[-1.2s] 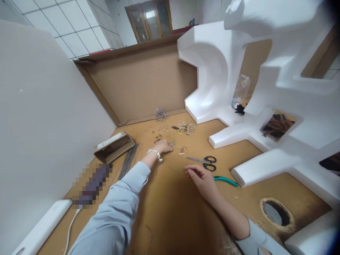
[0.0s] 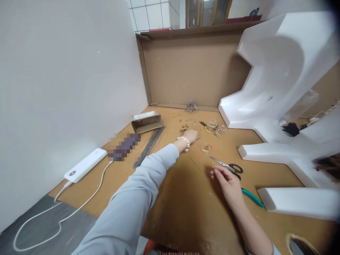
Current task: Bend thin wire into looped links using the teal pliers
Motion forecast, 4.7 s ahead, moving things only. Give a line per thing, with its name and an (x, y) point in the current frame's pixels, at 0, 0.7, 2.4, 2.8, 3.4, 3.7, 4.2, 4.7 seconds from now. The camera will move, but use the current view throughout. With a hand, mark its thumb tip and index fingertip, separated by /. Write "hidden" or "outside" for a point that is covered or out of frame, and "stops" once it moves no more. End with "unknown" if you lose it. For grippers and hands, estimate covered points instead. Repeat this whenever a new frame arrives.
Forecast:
long straight thin wire: hidden hidden hidden (154, 145) (200, 160) (209, 154) (206, 154) (209, 160)
left hand: (196, 140)/(195, 136) (194, 139)/(193, 136) (162, 147)/(159, 145) (163, 149)/(161, 150) (204, 154)/(198, 154) (214, 157)/(207, 156) (210, 163)/(208, 156) (210, 164)/(207, 147)
right hand: (214, 169)/(212, 168) (216, 169)/(213, 168) (216, 169)/(211, 174) (216, 169)/(210, 174) (206, 176)/(201, 175) (206, 179)/(202, 178) stops

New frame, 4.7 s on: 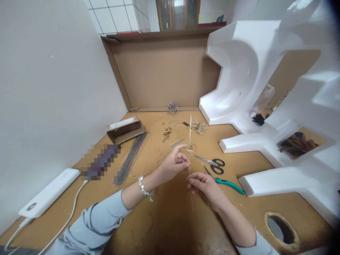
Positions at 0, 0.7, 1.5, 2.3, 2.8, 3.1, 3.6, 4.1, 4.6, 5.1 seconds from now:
long straight thin wire: (190, 159) (190, 158) (190, 162) (190, 179) (191, 167) (188, 162) (186, 163) (196, 161) (200, 156) (200, 155)
left hand: (191, 164)/(188, 147) (190, 164)/(188, 149) (187, 166)/(191, 150) (181, 151)/(182, 142) (179, 152)/(181, 152) (190, 166)/(187, 171) (190, 167)/(185, 172) (171, 142)/(172, 144) (175, 141)/(174, 141) (187, 167)/(186, 166)
right hand: (190, 179)/(187, 180) (188, 178)/(187, 179) (189, 180)/(188, 180) (188, 194)/(186, 195) (190, 184)/(188, 185) (187, 182)/(187, 184) (187, 187)/(186, 188) (196, 171)/(192, 170) (196, 171)/(195, 167) (196, 172)/(194, 172)

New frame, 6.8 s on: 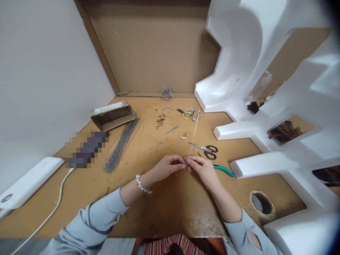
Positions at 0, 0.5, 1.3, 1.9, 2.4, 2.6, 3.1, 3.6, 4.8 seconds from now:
teal-handled pliers: (219, 168) (219, 168) (219, 168) (219, 168) (219, 168) (219, 168) (207, 171) (218, 205) (200, 199)
long straight thin wire: (191, 147) (189, 152) (185, 157) (188, 145) (193, 152) (192, 153) (190, 152) (185, 148) (181, 180)
left hand: (187, 168)/(186, 168) (187, 169)/(185, 171) (183, 169)/(180, 173) (188, 181)/(184, 181) (186, 168)/(187, 170) (186, 168)/(187, 170) (184, 163)/(184, 165) (179, 158)/(179, 159) (179, 185)/(180, 186)
right hand: (187, 160)/(185, 160) (184, 163)/(184, 162) (182, 167)/(179, 168) (187, 162)/(185, 161) (188, 163)/(188, 162) (186, 163)/(186, 162) (208, 185)/(214, 164) (212, 173)/(215, 162) (216, 198)/(210, 200)

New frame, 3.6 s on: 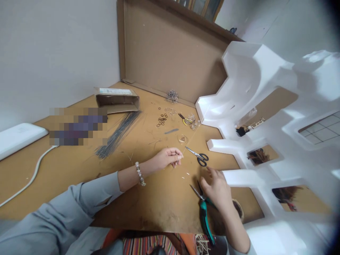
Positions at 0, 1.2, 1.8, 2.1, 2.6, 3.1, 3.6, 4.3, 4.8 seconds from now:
teal-handled pliers: (203, 205) (190, 198) (191, 192) (193, 186) (190, 162) (188, 160) (189, 156) (185, 159) (189, 155)
long straight thin wire: (189, 150) (187, 176) (187, 166) (189, 150) (187, 162) (185, 155) (180, 134) (180, 154) (189, 140)
left hand: (183, 158)/(181, 159) (186, 179)/(184, 181) (184, 170)/(183, 172) (182, 158)/(180, 160) (184, 162)/(182, 163) (183, 157)/(182, 159) (174, 142)/(175, 143) (178, 155)/(181, 156) (181, 150)/(183, 151)
right hand: (203, 177)/(206, 168) (204, 198)/(199, 200) (204, 195)/(198, 197) (203, 192)/(199, 193) (189, 171)/(190, 168) (187, 170)/(186, 164) (189, 170)/(184, 156) (188, 173)/(180, 161) (185, 160)/(189, 154)

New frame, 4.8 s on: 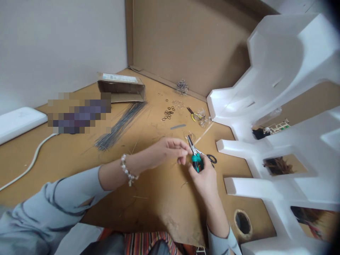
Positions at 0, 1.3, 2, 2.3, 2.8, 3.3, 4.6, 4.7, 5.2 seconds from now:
teal-handled pliers: (197, 159) (188, 166) (194, 164) stops
long straight thin wire: (198, 140) (191, 159) (192, 142) (188, 151) (186, 158) (185, 158) (185, 159) (185, 159) (192, 153)
left hand: (187, 153)/(190, 155) (190, 161)/(191, 162) (183, 152)/(181, 154) (183, 157)/(181, 159) (182, 162)/(182, 163) stops
right hand: (190, 163)/(195, 156) (186, 179)/(180, 172) (190, 174)/(187, 163) (191, 176)/(186, 166) (191, 176)/(186, 168) (190, 176)/(186, 170) (191, 178)/(186, 171) (191, 178)/(186, 171) (191, 174)/(189, 172)

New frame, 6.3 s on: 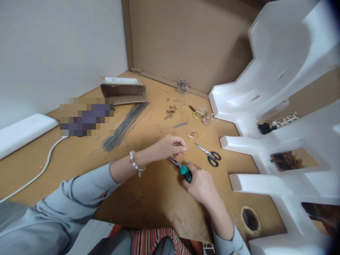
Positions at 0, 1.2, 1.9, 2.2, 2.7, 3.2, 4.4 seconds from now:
teal-handled pliers: (184, 171) (205, 159) (199, 165) stops
long straight thin wire: (178, 156) (182, 133) (195, 139) (193, 152) (192, 156) (191, 158) (189, 159)
left hand: (187, 150)/(186, 152) (176, 140)/(175, 142) (185, 154)/(185, 153) (183, 161)/(185, 161) (182, 163)/(186, 165) stops
right hand: (185, 178)/(186, 175) (204, 167)/(202, 159) (196, 173)/(192, 168) (196, 175)/(191, 168) stops

